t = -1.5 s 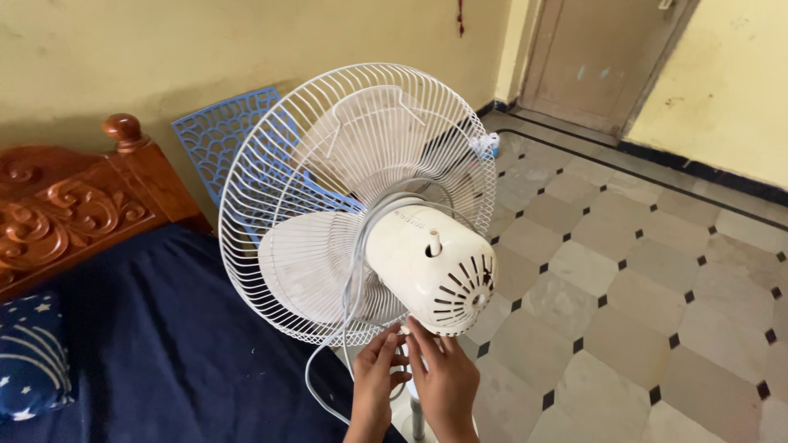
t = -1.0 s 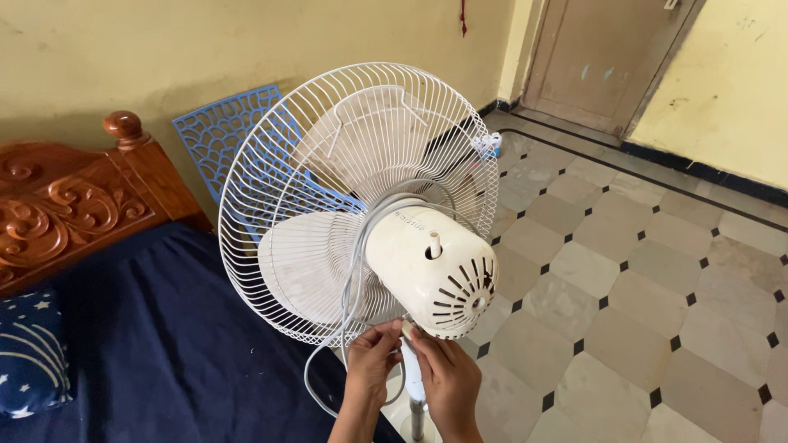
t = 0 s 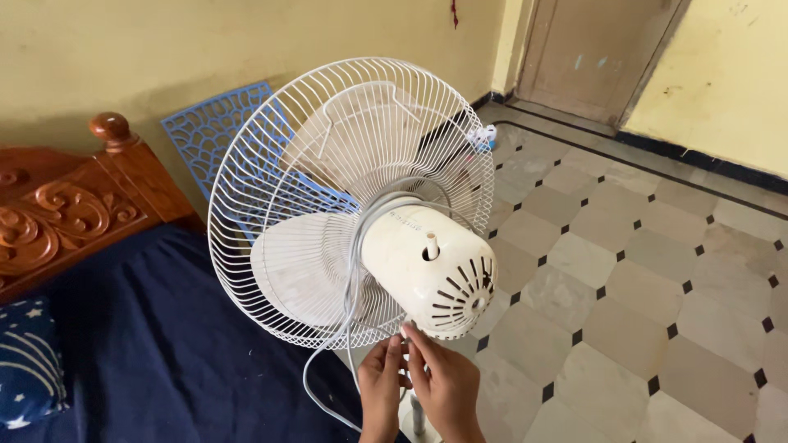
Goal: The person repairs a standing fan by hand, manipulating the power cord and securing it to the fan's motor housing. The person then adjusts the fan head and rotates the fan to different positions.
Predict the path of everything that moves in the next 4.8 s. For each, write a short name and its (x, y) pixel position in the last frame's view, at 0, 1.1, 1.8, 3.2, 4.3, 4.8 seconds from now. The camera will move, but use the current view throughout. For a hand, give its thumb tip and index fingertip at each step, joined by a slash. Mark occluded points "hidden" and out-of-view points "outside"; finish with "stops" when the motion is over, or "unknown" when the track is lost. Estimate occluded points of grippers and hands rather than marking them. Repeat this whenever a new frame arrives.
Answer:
left hand: (395, 339)/(407, 341) (409, 334)/(408, 324) (389, 330)/(405, 340) (394, 330)/(411, 335) (404, 328)/(404, 320) (405, 329)/(398, 317)

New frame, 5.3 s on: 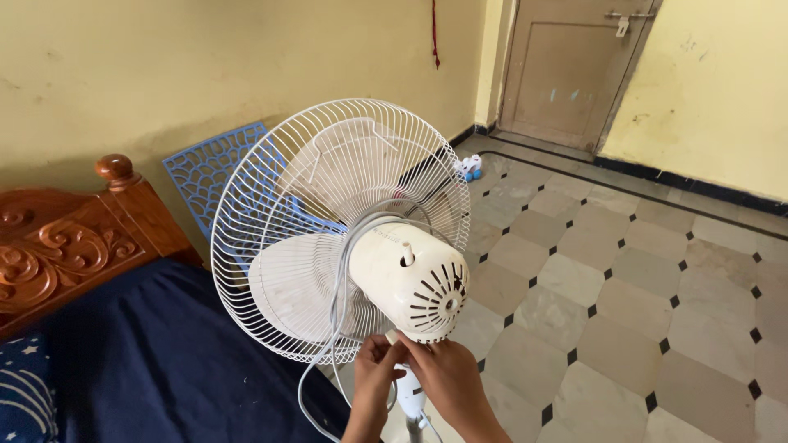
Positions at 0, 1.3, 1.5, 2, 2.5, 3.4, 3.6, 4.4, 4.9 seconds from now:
white standing fan: (357, 249) (357, 249) (357, 249) (357, 249) (357, 249) (368, 257) (364, 267) (427, 271) (451, 266)
grey power cord: (337, 316) (347, 314) (345, 318) (341, 316) (346, 319) (353, 320) (353, 320) hidden hidden
left hand: (399, 342)/(395, 346) (398, 362)/(400, 348) (402, 366)/(397, 349) (391, 356)/(394, 342) (394, 358)/(397, 347) (275, 326)/(215, 310) (285, 347)/(241, 334) (355, 355)/(321, 329) (311, 269)/(282, 248)
right hand: (408, 359)/(403, 332) (416, 359)/(401, 328) (413, 350)/(414, 339) (411, 350)/(405, 338) (412, 353)/(410, 347) (415, 335)/(511, 295) (438, 298)/(497, 263) (506, 237)/(505, 209) (467, 378)/(491, 297)

